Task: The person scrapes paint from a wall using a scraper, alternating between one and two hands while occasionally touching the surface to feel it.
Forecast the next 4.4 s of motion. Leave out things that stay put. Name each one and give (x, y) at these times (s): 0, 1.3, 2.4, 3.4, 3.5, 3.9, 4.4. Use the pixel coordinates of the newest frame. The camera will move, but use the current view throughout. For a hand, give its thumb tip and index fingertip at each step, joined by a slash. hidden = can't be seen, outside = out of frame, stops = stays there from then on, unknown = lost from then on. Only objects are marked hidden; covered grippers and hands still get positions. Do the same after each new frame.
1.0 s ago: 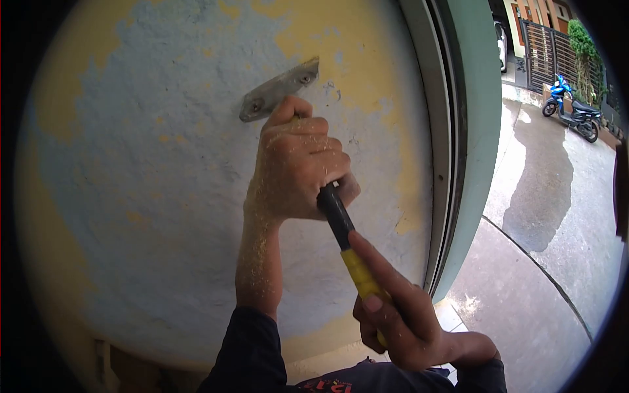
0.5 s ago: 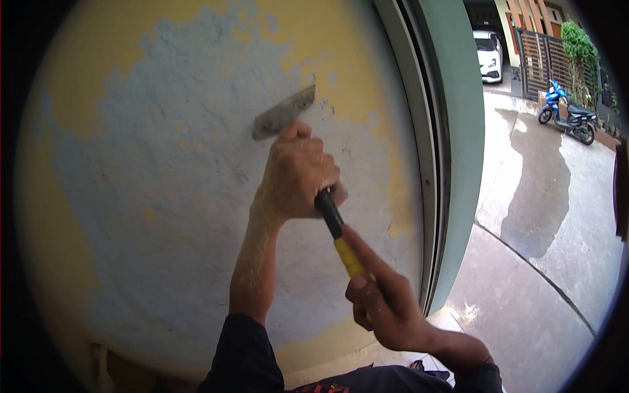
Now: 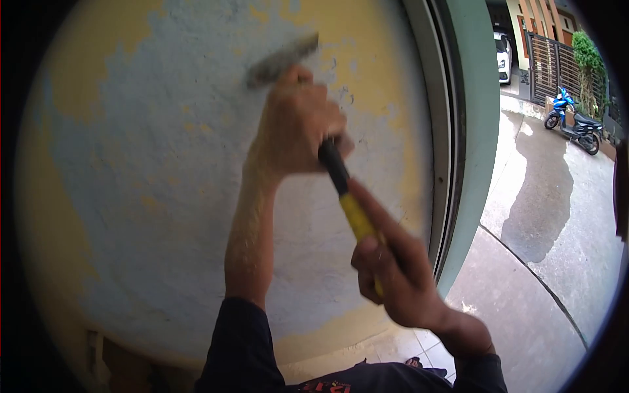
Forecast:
paint scraper with yellow and black handle: (330, 159) (312, 121) (286, 96) (256, 48) (252, 31) outside (232, 23)
left hand: (347, 134)/(326, 138) (331, 101)/(307, 106) (307, 77)/(280, 79) (282, 35)/(254, 36) (272, 18)/(241, 16) outside (255, 13)/(228, 10)
right hand: (369, 243)/(357, 192) (360, 218)/(344, 154) (328, 191)/(305, 123) (295, 110)/(279, 54) (286, 82)/(272, 51) outside (234, 69)/(241, 28)

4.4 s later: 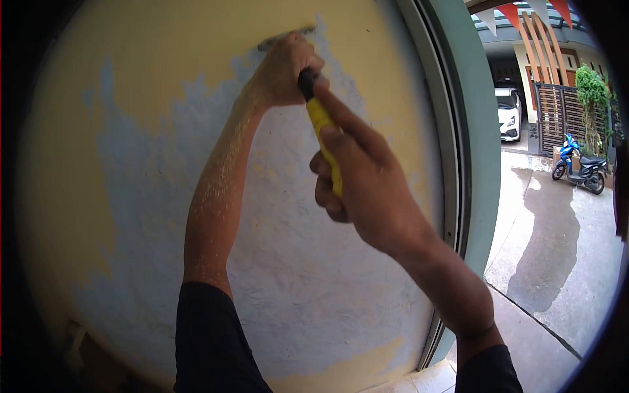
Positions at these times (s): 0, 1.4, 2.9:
right hand: (328, 132)/(322, 100) (333, 142)/(324, 112) (346, 130)/(331, 102)

